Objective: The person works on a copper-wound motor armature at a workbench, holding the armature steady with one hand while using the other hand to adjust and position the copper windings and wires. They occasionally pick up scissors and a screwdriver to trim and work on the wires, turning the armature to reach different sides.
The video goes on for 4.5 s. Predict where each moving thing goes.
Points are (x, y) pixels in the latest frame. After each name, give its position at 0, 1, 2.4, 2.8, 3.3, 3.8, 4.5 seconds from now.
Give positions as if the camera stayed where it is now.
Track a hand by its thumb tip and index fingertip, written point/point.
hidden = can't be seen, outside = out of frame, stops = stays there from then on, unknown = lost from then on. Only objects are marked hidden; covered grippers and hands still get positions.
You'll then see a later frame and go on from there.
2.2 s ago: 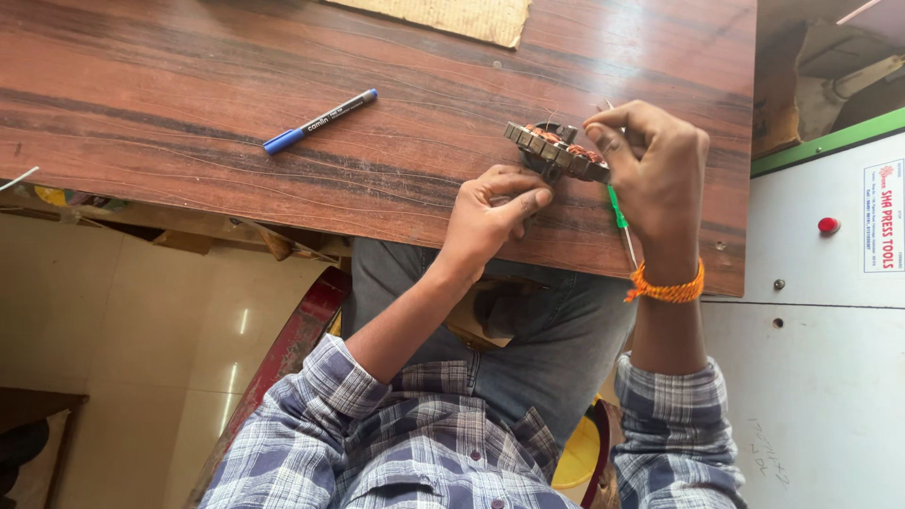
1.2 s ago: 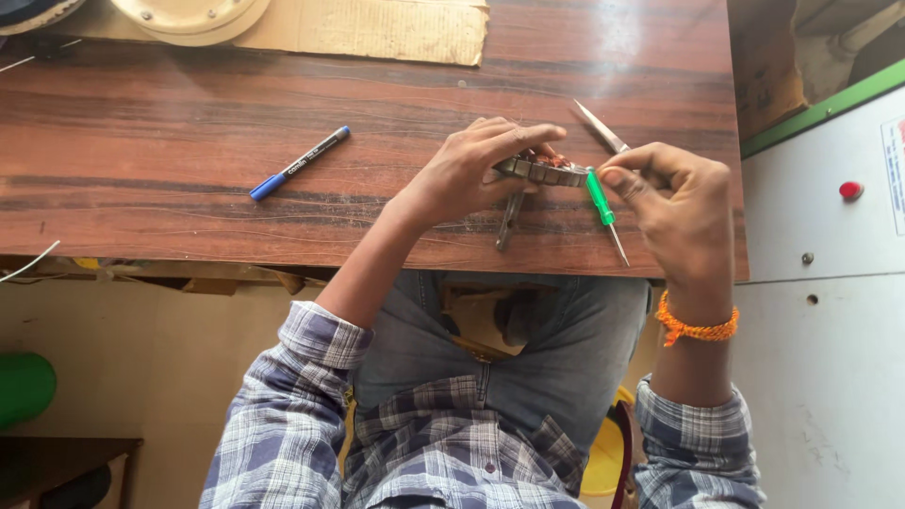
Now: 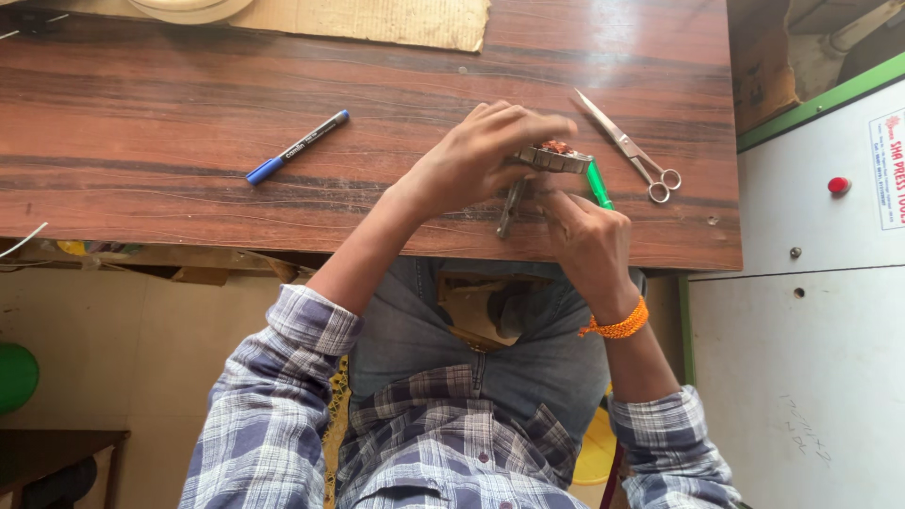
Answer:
copper-wound motor armature: (549, 157) (517, 144) (536, 163) (545, 165) (518, 152) (522, 154) (527, 160)
thin copper wire strand: (558, 163) (537, 140) (557, 174) hidden hidden hidden hidden
left hand: (534, 177)/(568, 134) (535, 199)/(537, 190) (539, 185)/(564, 113) (530, 196)/(562, 142) (502, 210)/(521, 195) (502, 221)/(506, 212) (507, 221)/(510, 211)
right hand: (546, 204)/(539, 195) (545, 135)/(553, 132) (575, 185)/(575, 179) (542, 209)/(536, 203) (547, 241)/(548, 232) (555, 248)/(552, 247) (613, 211)/(607, 215)

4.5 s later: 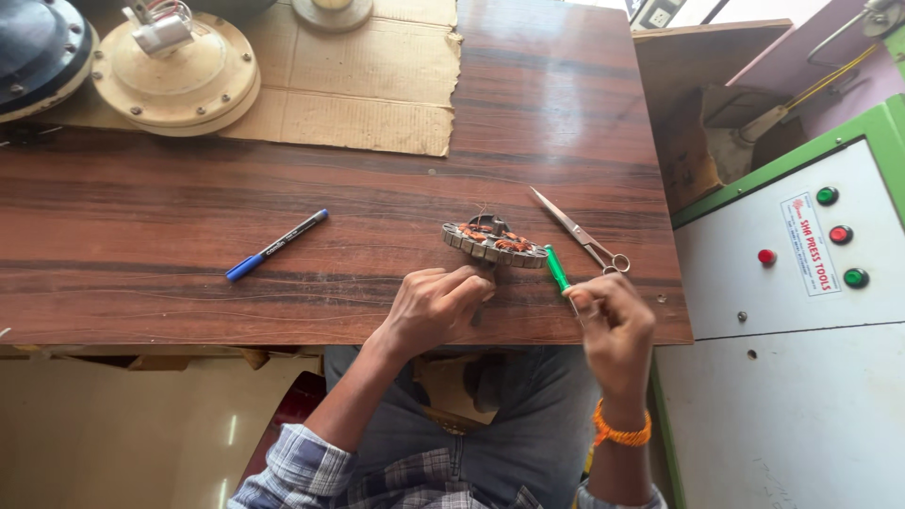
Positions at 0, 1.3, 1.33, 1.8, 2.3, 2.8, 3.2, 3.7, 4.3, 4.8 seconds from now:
copper-wound motor armature: (493, 243) (497, 242) (497, 242) (486, 249) (492, 246) (500, 235) (510, 233) (508, 249) (507, 249) (490, 236)
thin copper wire strand: hidden hidden hidden hidden hidden (520, 226) (531, 203) (558, 237) hidden hidden
left hand: (478, 299)/(480, 291) (507, 322)/(499, 297) (505, 323)/(499, 298) (474, 313)/(490, 298) (494, 311)/(485, 287) (504, 274)/(505, 272) (504, 253)/(505, 250) (507, 260)/(524, 224) (498, 268)/(519, 235) (491, 292)/(492, 284)
right hand: (575, 288)/(570, 292) (521, 325)/(523, 320) (518, 326)/(522, 324) (502, 340)/(500, 337) (515, 343)/(517, 339) (531, 225)/(531, 221) (538, 193)/(543, 189) (571, 233)/(572, 231) (506, 302)/(504, 297) (539, 280)/(540, 277)

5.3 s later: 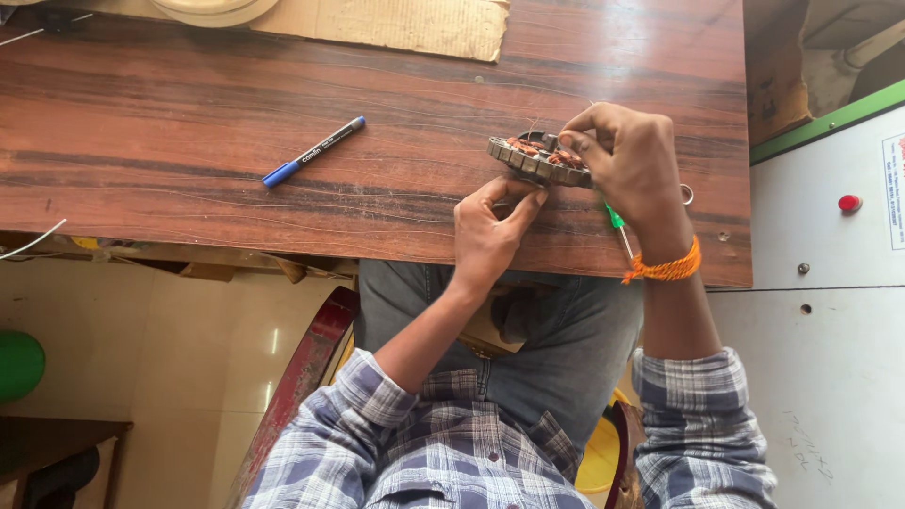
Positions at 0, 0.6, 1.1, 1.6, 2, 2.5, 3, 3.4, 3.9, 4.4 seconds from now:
copper-wound motor armature: (539, 160) (563, 173) (555, 170) (543, 158) (537, 156) (554, 159) (556, 173) (554, 172) (554, 166) (553, 156)
thin copper wire strand: (557, 137) (601, 151) (588, 149) (574, 147) (562, 145) (596, 134) (610, 185) (572, 201) hidden hidden
left hand: (540, 192)/(537, 188) (562, 196)/(586, 149) (557, 188)/(577, 140) (527, 223)/(536, 212) (541, 200)/(536, 197) (553, 189)/(544, 177) (546, 191)/(582, 143) (542, 187)/(583, 158) (546, 193)/(587, 167) (551, 219)/(548, 210)
right hand: (568, 131)/(568, 127) (612, 142)/(616, 138) (568, 199)/(561, 192) (566, 242)/(568, 234) (574, 141)/(575, 143) (608, 127)/(614, 122) (628, 189)/(627, 183) (584, 212)/(581, 206) (559, 242)/(549, 229) (601, 215)/(597, 207)

